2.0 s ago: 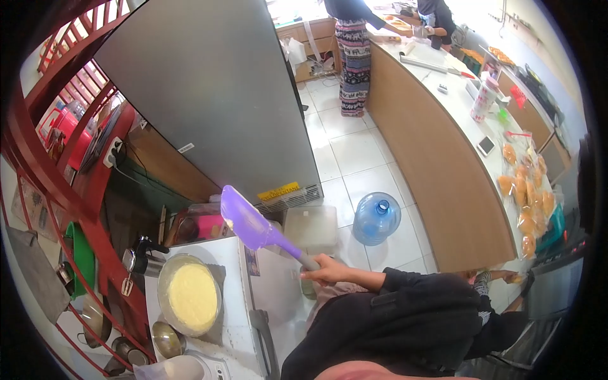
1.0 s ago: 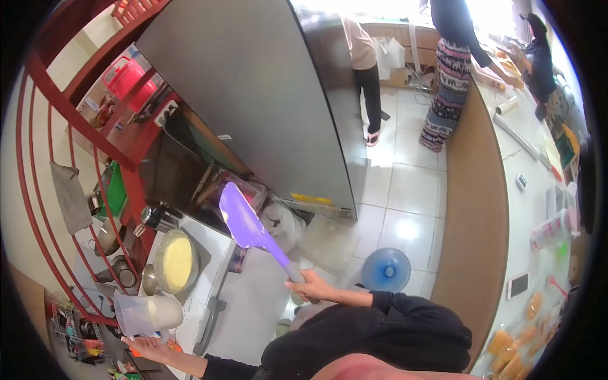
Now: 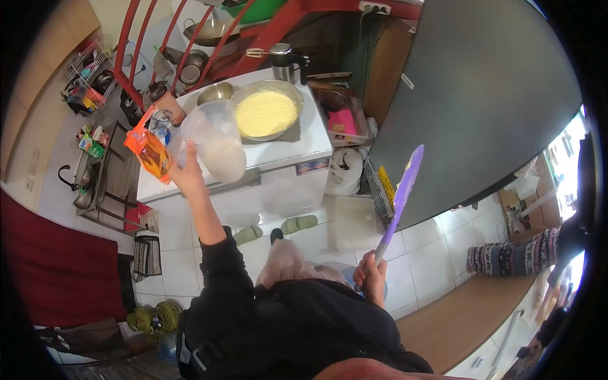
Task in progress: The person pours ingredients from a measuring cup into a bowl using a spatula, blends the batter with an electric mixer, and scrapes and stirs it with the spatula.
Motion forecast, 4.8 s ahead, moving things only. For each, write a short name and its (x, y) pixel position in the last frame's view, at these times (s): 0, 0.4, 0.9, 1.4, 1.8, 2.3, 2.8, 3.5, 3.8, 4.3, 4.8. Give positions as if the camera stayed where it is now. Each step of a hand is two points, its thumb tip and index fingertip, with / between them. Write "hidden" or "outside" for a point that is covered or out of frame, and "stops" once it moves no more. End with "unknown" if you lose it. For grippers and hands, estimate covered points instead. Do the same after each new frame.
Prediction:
purple spatula with grey handle: (400, 202) (330, 139) (300, 107) (324, 105) (357, 130) (345, 137) (338, 137) (325, 135) (328, 136) (317, 119) (272, 89)
clear plastic measuring cup: (213, 142) (214, 136) (217, 108) (236, 99) (238, 102) (237, 101) (238, 101) (241, 93) (238, 84) (236, 70) (243, 80)
left hand: (188, 139)/(192, 148) (188, 127)/(186, 138) (200, 94)/(191, 103) (227, 86)/(216, 87) (234, 88)/(220, 90) (235, 86)/(223, 88) (237, 86)/(224, 86) (248, 79)/(233, 75) (250, 78)/(235, 74) (248, 86)/(233, 80) (251, 96)/(237, 90)
right hand: (373, 252)/(366, 263) (311, 190)/(315, 194) (287, 146)/(294, 149) (321, 143)/(330, 146) (348, 173)/(355, 176) (341, 177)/(350, 182) (337, 179)/(345, 182) (331, 178)/(339, 181) (331, 182)/(337, 186) (322, 164)/(327, 166) (298, 127)/(302, 110)

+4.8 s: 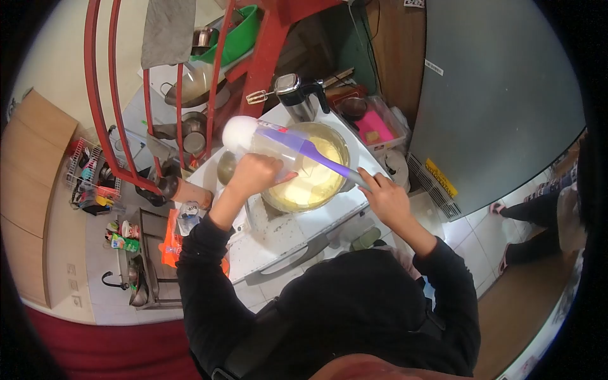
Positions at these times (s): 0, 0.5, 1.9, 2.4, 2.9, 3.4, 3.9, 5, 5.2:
purple spatula with grey handle: (313, 153) (301, 146) (299, 155) (300, 135) (297, 158) (297, 165) (296, 165) (305, 136) (306, 150)
clear plastic measuring cup: (263, 143) (266, 144) (263, 142) (267, 139) (268, 146) (270, 137) (261, 146) (250, 135) (251, 132)
left hand: (292, 174)/(271, 172) (292, 175)/(272, 177) (291, 175)/(268, 176) (293, 173)/(272, 174) (294, 181)/(273, 182) (293, 178)/(269, 181) (288, 179)/(267, 182) (275, 166)/(255, 169) (279, 165)/(257, 166)
right hand: (363, 190)/(362, 170) (328, 169)/(342, 166) (340, 175)/(338, 159) (333, 169)/(345, 163) (321, 179)/(334, 186) (325, 175)/(333, 195) (323, 177)/(329, 199) (352, 159)/(364, 155) (344, 179)/(351, 179)

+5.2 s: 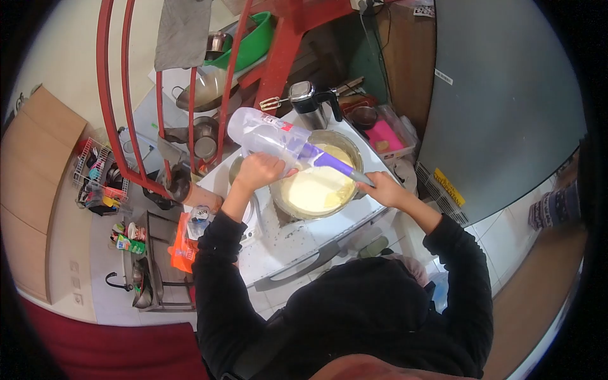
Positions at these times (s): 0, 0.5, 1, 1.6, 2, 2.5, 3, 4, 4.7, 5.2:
purple spatula with grey handle: (321, 157) (319, 163) (315, 154) (323, 161) (329, 151) (326, 159) (325, 163) (299, 153) (303, 162) (311, 142)
clear plastic measuring cup: (268, 137) (276, 141) (271, 140) (268, 146) (267, 149) (270, 151) (281, 139) (276, 120) (259, 137) (267, 133)
left hand: (295, 171)/(273, 171) (298, 174)/(277, 172) (298, 169)/(277, 167) (289, 166)/(269, 167) (276, 168)/(258, 169) (275, 172)/(257, 174) (294, 167)/(274, 170) (301, 161)/(278, 165) (281, 163)/(260, 169) (290, 170)/(267, 171)
right hand: (359, 185)/(365, 186) (357, 186)/(364, 184) (362, 186)/(364, 179) (366, 184)/(372, 176) (373, 174)/(380, 166) (366, 182)/(368, 171) (345, 187)/(353, 195) (327, 169)/(337, 189) (325, 180)/(332, 195) (338, 167)/(344, 156)

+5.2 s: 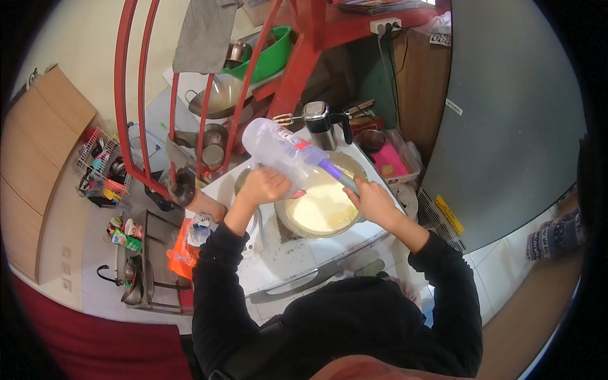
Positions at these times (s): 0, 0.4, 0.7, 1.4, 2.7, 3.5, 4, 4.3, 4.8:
purple spatula with grey handle: (323, 163) (326, 179) (329, 173) (332, 191) (342, 191) (324, 198) (349, 186) (342, 180) (324, 183)
clear plastic measuring cup: (281, 151) (271, 150) (274, 148) (276, 150) (270, 157) (278, 165) (281, 154) (295, 156) (301, 162)
left hand: (300, 189)/(278, 188) (286, 186)/(265, 186) (287, 182)/(267, 184) (291, 175)/(272, 179) (286, 179)/(267, 182) (292, 196)/(276, 195) (285, 173)/(265, 177) (298, 178)/(280, 180) (306, 184)/(288, 188)
right hand: (347, 190)/(354, 180) (363, 200)/(369, 201) (359, 194)/(356, 177) (371, 224)/(361, 204) (377, 223)/(372, 203) (349, 221)/(342, 207) (377, 229)/(375, 205) (376, 210)/(360, 190) (336, 203)/(328, 190)

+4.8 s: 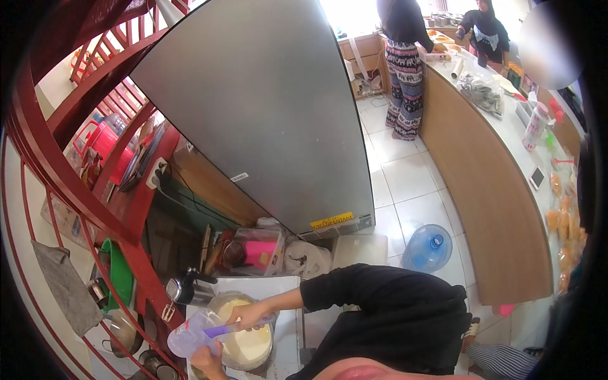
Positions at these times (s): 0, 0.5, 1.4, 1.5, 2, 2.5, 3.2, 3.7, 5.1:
purple spatula with grey handle: (219, 331) (217, 329) (218, 327) (218, 327) (226, 311) (212, 324) (232, 319) (207, 313) (222, 343)
clear plastic measuring cup: (196, 333) (189, 337) (189, 331) (185, 330) (181, 340) (186, 340) (177, 341) (176, 340) (177, 351)
left hand: (215, 341)/(210, 354) (215, 350)/(210, 362) (212, 339)/(205, 352) (209, 340)/(203, 353) (190, 346)/(189, 360) (192, 344)/(190, 355) (193, 337)/(191, 352) (205, 345)/(198, 358) (205, 356)/(198, 369)
right hand: (238, 332)/(227, 331) (229, 323)/(223, 331) (232, 326)/(226, 327) (230, 326)/(229, 331) (257, 308)/(248, 305) (249, 319)/(231, 315) (273, 306)/(254, 306) (243, 302)/(226, 297) (252, 329)/(241, 327)

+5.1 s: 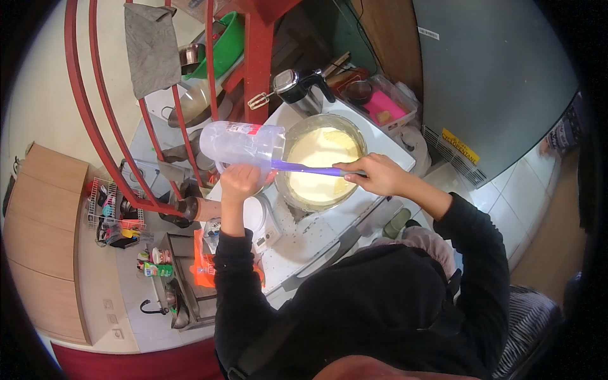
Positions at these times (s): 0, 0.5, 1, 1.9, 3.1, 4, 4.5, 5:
purple spatula with grey handle: (304, 168) (305, 176) (297, 164) (295, 168) (306, 153) (312, 151) (301, 153) (307, 155)
clear plastic measuring cup: (243, 145) (242, 155) (255, 157) (269, 142) (274, 140) (280, 140) (282, 125) (247, 140)
left hand: (270, 168)/(251, 178) (268, 174)/(247, 185) (276, 176)/(256, 185) (296, 181)/(275, 186) (294, 169)/(271, 171) (317, 186)/(294, 190) (311, 177)/(287, 180) (260, 154)/(241, 165)
right hand: (350, 177)/(339, 167) (346, 184)/(334, 170) (348, 175)/(327, 160) (325, 174)/(321, 191) (341, 168)/(341, 175) (338, 157)/(351, 169) (330, 165)/(340, 189) (337, 167)/(345, 188)

